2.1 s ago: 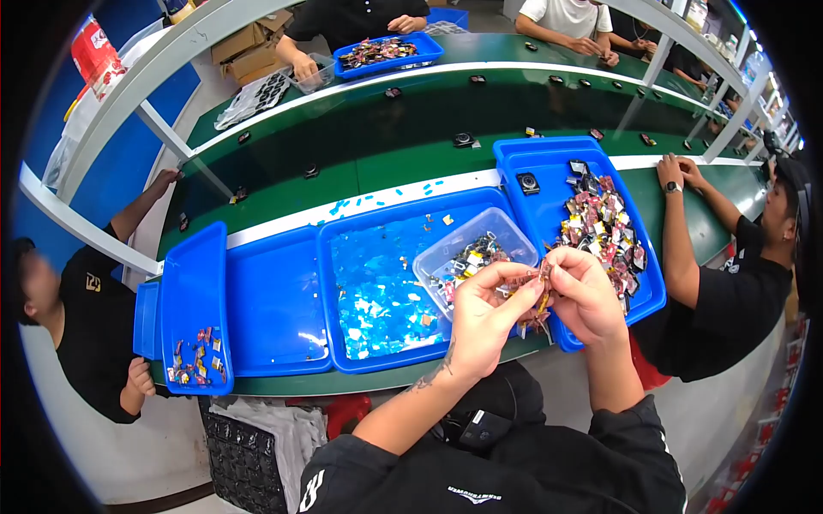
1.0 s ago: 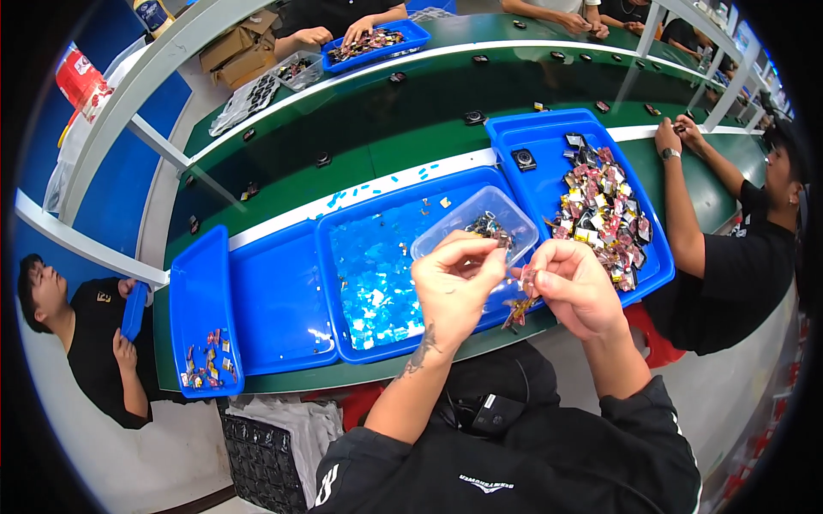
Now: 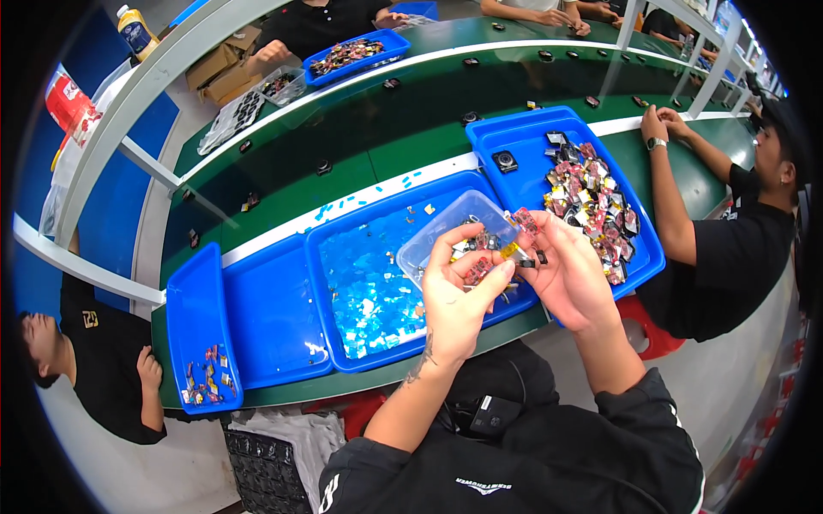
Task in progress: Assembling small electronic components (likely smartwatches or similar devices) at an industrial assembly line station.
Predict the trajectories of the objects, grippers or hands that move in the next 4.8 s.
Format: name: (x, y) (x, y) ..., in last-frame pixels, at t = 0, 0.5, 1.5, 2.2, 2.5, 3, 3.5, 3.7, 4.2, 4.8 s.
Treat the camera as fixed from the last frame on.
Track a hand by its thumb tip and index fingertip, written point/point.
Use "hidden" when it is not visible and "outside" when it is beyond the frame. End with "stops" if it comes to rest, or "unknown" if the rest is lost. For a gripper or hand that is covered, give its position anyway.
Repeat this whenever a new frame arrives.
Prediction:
red circuit board with wired battery: (522, 229) (542, 239) (507, 261) (584, 154) (565, 145) (515, 26) outside outside outside hidden
red circuit board with wired battery: (478, 270) (475, 274) hidden (413, 288) (408, 287) (415, 293) (414, 287) (420, 276) (397, 293) (404, 293)
left hand: (509, 265)/(479, 228) (517, 282)/(495, 249) (498, 282)/(495, 270) (399, 264)/(407, 257) (391, 269)/(400, 260) (398, 264)/(410, 254) (395, 263)/(407, 254) (402, 258)/(414, 249) (378, 273)/(389, 261) (384, 265)/(399, 251)
right hand: (550, 219)/(528, 218) (522, 258)/(521, 249) (512, 254)/(513, 253) (602, 145)/(577, 130) (589, 122)/(541, 112) outside outside outside outside outside

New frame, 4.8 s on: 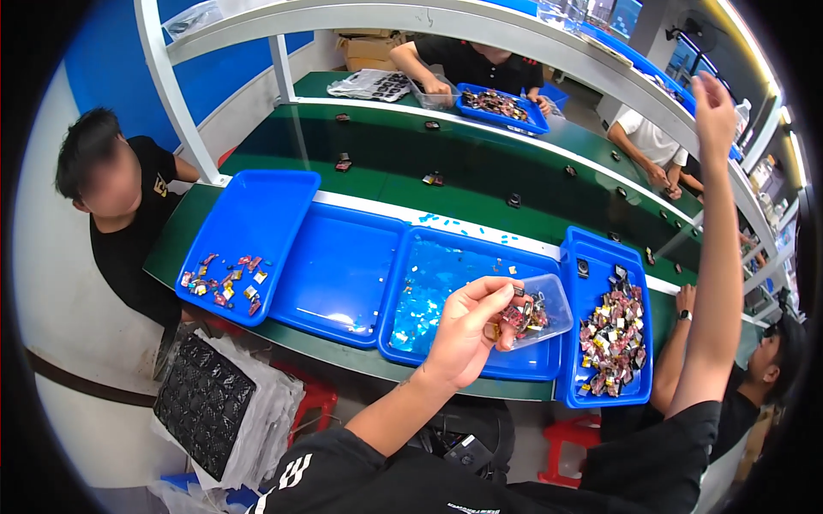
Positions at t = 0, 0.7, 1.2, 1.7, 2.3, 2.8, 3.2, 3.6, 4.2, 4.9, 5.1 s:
red circuit board with wired battery: (507, 316) (527, 322) (557, 328) (548, 313) (534, 326) (548, 318) (561, 319) (685, 82) (698, 179) (698, 227) (697, 226)
red circuit board with wired battery: hidden (510, 320) (495, 331) (514, 326) (517, 316) (514, 306) (497, 330) (489, 336) (455, 332) (468, 339) (465, 338)
left hand: (506, 288)/(520, 286) (516, 317)/(516, 289) (501, 315)/(495, 286) (509, 320)/(517, 309) (516, 312)/(517, 313) (509, 299)/(510, 301) (503, 321)/(506, 313) (488, 314)/(498, 315) (451, 310)/(455, 300) (460, 321)/(463, 310) (458, 322)/(460, 308)
right hand: (694, 81)/(696, 79) (532, 326)/(532, 299) (570, 321)/(558, 309) (565, 311)/(554, 297) (542, 327)/(539, 311) (541, 326)/(543, 304) (545, 319)/(560, 298) (691, 79)/(693, 75) (734, 223)/(711, 165) (696, 233)/(720, 204) (703, 227)/(712, 207)

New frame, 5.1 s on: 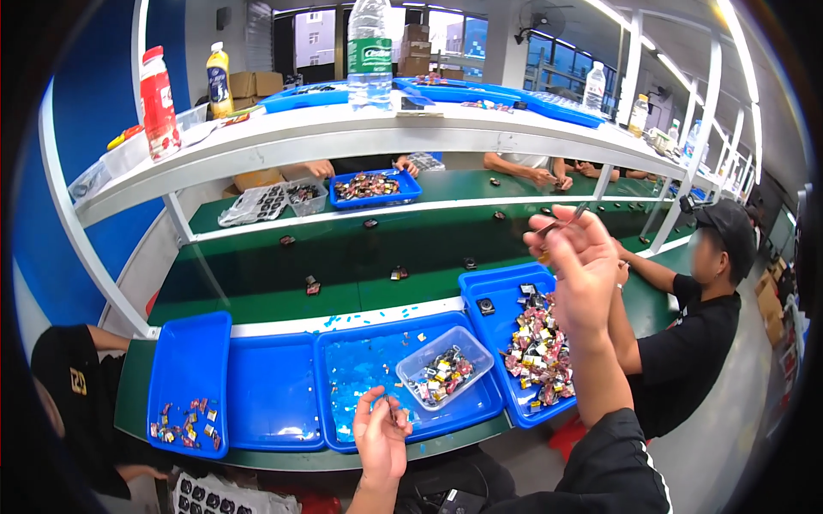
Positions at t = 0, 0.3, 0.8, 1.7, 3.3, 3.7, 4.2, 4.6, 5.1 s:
red circuit board with wired battery: (550, 231) (530, 75) hidden hidden hidden hidden hidden hidden hidden
red circuit board with wired battery: (395, 414) (409, 411) (377, 392) (421, 384) hidden hidden hidden hidden hidden
red circuit board with yellow-taped battery: hidden hidden hidden hidden (554, 297) (492, 366) (466, 373) (461, 372) (453, 374)
left hand: (382, 404)/(379, 391) (382, 398)/(386, 381) (332, 389)/(355, 360) (409, 391)/(382, 351) (364, 431)/(352, 416) (481, 386)/(481, 365) (456, 376)/(463, 369) (448, 376)/(456, 370) (443, 380)/(445, 371)
right hand: (556, 229)/(560, 204) (521, 83)/(525, 69) (422, 398)/(414, 370) (437, 394)/(430, 388) (556, 295)/(557, 296) (502, 357)/(500, 353) (473, 386)/(469, 365) (474, 383)/(470, 367) (479, 380)/(480, 365)

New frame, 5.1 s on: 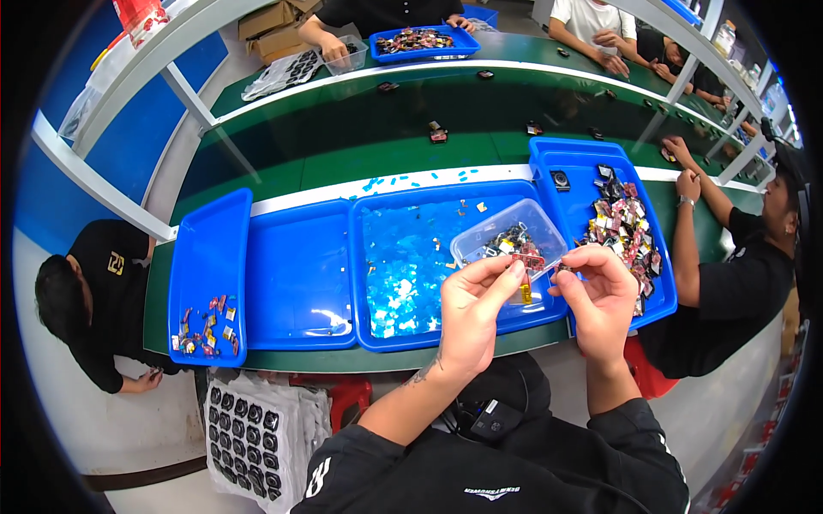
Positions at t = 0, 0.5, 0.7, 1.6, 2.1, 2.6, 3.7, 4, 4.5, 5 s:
red circuit board with yellow-taped battery: (529, 263) (532, 274) (535, 277) (535, 286) (533, 293) (527, 290) (514, 291) (516, 341) (512, 351) (508, 346)
left hand: (515, 269)/(517, 257) (524, 288)/(530, 271) (525, 291)/(529, 274) (524, 298)/(517, 266) (518, 295)/(524, 285) (510, 288)/(516, 283) (503, 293)/(505, 280) (515, 344)/(511, 335) (507, 357)/(501, 351) (499, 354)/(503, 344)
right hand: (560, 277)/(563, 257) (563, 280)/(570, 269) (565, 284)/(569, 272) (549, 291)/(548, 269) (540, 305)/(539, 287) (565, 291)/(546, 278) (550, 303)/(552, 281) (529, 340)/(529, 313) (520, 349)/(521, 341) (516, 342)/(516, 338)

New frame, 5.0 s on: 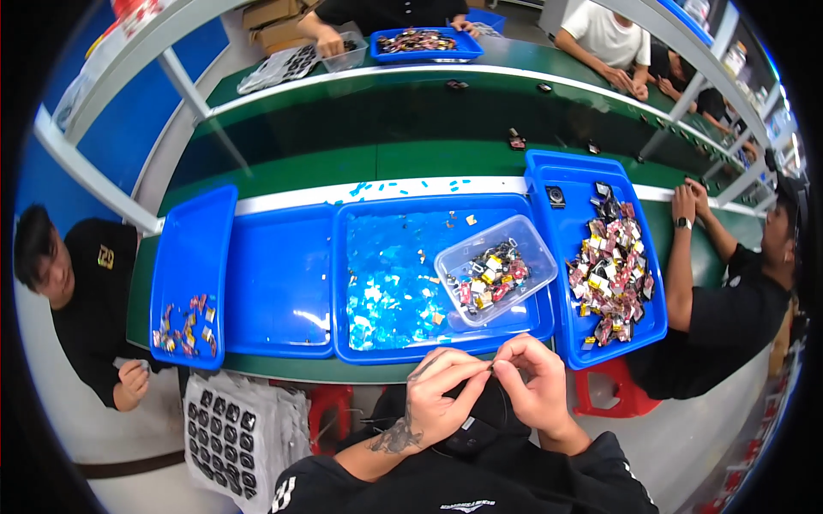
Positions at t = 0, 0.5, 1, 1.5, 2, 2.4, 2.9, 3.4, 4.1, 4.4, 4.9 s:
red circuit board with yellow-taped battery: (491, 368) (554, 400) (570, 426) (536, 397) (516, 376) (488, 386) (498, 345) (493, 365) (511, 349) (516, 347) (507, 354)
black square smartwatch case: (556, 197) (569, 201) (551, 185) (454, 279) (392, 298) (447, 296) (490, 308) (497, 316) (510, 323) (510, 325) (512, 331)
left hand: (482, 375)/(486, 366) (562, 233)/(564, 209) (555, 172)/(551, 184) (460, 271)/(461, 264) (396, 290)/(394, 278) (451, 293)/(454, 280) (476, 304)/(482, 291) (490, 317)/(483, 304) (499, 323)/(500, 308) (499, 331)/(496, 312) (498, 349)/(498, 325)
right hand: (499, 364)/(501, 360) (562, 394)/(576, 386) (566, 424)/(579, 416) (545, 412)/(551, 401) (521, 392)/(522, 376) (486, 377)/(482, 365) (509, 352)/(507, 338) (509, 353)/(510, 338) (524, 350)/(524, 334) (523, 350)/(529, 336) (515, 347)/(523, 339)

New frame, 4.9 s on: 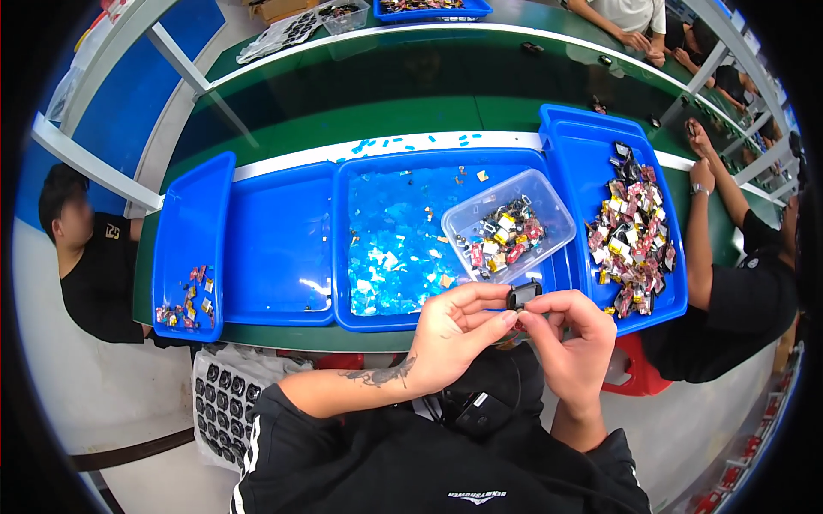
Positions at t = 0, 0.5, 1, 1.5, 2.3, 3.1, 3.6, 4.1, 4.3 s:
red circuit board with yellow-taped battery: (518, 323) (508, 336) hidden hidden (507, 341) (511, 339) (509, 341) (502, 352) (501, 351)
black square smartwatch case: (523, 297) (515, 304) (517, 323) (504, 328) (499, 310) (503, 321) (502, 323) (498, 333) (496, 328)
left hand: (508, 316)/(509, 289) (492, 329)/(499, 302) (491, 345)/(499, 317) (481, 346)/(486, 319) (479, 326)/(475, 287) (488, 345)/(494, 333) (486, 347)/(496, 331) (484, 361)/(494, 334) (486, 361)/(489, 323)
right hand: (527, 315)/(536, 306) (517, 322)/(522, 315) (518, 335)/(534, 332) (502, 335)/(502, 307) (514, 357)/(515, 335) (527, 331)/(520, 328) (529, 341)/(538, 326) (525, 352)/(533, 345) (522, 354)/(528, 348)

